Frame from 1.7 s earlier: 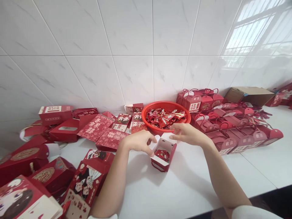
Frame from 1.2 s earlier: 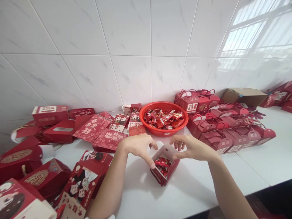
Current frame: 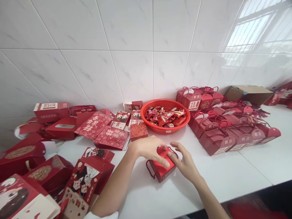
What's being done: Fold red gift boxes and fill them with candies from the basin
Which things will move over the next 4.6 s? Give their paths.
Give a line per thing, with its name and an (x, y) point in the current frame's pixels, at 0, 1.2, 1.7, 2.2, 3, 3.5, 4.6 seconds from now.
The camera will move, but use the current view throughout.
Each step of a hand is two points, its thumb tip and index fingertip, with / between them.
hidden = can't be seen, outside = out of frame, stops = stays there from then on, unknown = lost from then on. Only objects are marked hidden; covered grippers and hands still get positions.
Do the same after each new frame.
red gift box with red cord handles: (163, 164) (167, 152) (170, 153) (170, 157) (183, 156) (185, 159) (272, 131)
right hand: (169, 151)/(169, 145) (181, 143)/(181, 141) (181, 143)/(181, 138) (173, 141)/(174, 133) (187, 143)/(185, 140) (192, 149)/(189, 148) (277, 114)/(280, 115)

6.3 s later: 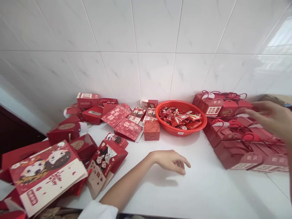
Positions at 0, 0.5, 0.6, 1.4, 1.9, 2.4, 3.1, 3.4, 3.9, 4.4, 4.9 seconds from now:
red gift box with beige cord handles: (65, 131) (65, 131) (65, 131) (65, 131) (101, 114) (121, 105) (178, 153) (175, 155) (174, 159) (173, 163) (174, 160)
left hand: (185, 175)/(190, 170) (113, 157)/(116, 151) (107, 149)/(109, 145) unknown
right hand: (241, 108)/(247, 108) (169, 174)/(165, 175) (168, 172)/(166, 176) (167, 170)/(167, 173) (167, 168)/(167, 170) (169, 157)/(168, 159) (193, 152)/(200, 159) (191, 150)/(196, 154) (191, 148)/(196, 154) (192, 148)/(195, 157) (188, 145)/(192, 153)

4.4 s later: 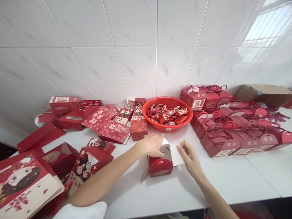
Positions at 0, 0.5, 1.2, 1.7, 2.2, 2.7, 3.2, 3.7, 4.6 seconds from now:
handful of wrapped candies: hidden hidden hidden hidden (173, 108) (173, 108) (178, 107) (175, 107) (164, 133)
left hand: (165, 156)/(163, 137) (152, 156)/(157, 136) (157, 121)/(159, 117) (175, 120)/(173, 119) (165, 103)/(167, 101) (168, 112)/(174, 105) (169, 126)/(174, 124) (165, 106)/(166, 106) unknown
right hand: (177, 145)/(181, 153) (174, 141)/(179, 149) (164, 110)/(164, 110) (180, 97)/(175, 103) (175, 105)/(176, 107) (172, 106)/(174, 105) (176, 105)/(179, 104) (175, 105)/(176, 104) (167, 136)/(161, 133)

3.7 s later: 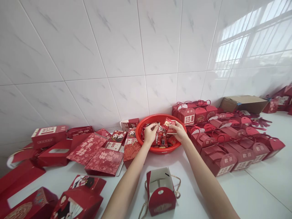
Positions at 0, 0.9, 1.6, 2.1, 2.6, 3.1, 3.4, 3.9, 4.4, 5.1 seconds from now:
red gift box with beige cord handles: (161, 192) hidden (163, 174) (163, 176) (163, 176) (164, 177) (169, 176) (178, 173) (174, 169) (174, 170)
handful of wrapped candies: (169, 126) (159, 160) (159, 150) (160, 162) hidden hidden hidden hidden hidden hidden
right hand: (168, 125)/(169, 123) (162, 162)/(156, 160) (157, 152)/(158, 155) (158, 163)/(154, 165) (165, 162)/(160, 157) (162, 176)/(162, 169) (166, 179)/(168, 169) (177, 171)/(175, 169) (180, 163)/(178, 160) (182, 158)/(177, 155)

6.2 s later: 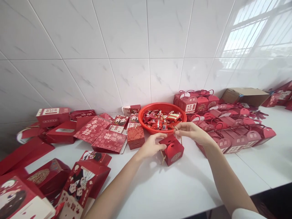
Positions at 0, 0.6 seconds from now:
red gift box with beige cord handles: (172, 150) (163, 156)
left hand: (168, 146)/(169, 137) (169, 141)/(171, 127)
right hand: (175, 133)/(177, 133) (162, 143)/(163, 137)

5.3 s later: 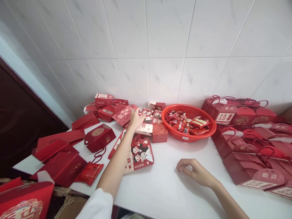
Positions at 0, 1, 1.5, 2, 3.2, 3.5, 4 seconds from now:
dark red gift box with gold emblem: (99, 137) (107, 133) (133, 119) (176, 159) (180, 156) stops
red and cream cartoon gift bag: (139, 154) (136, 160) (128, 145) stops
left hand: (144, 116)/(141, 110) (105, 130)/(97, 127) (124, 124)/(115, 111) (171, 149)/(174, 158) (174, 156)/(184, 143) (175, 152)/(177, 145) (183, 160)/(178, 146)
right hand: (179, 168)/(178, 174) (136, 206)/(124, 175) (140, 154)/(135, 142) (188, 139)/(180, 144) (185, 140)/(182, 141) (187, 140)/(183, 145) (186, 142)/(181, 142)

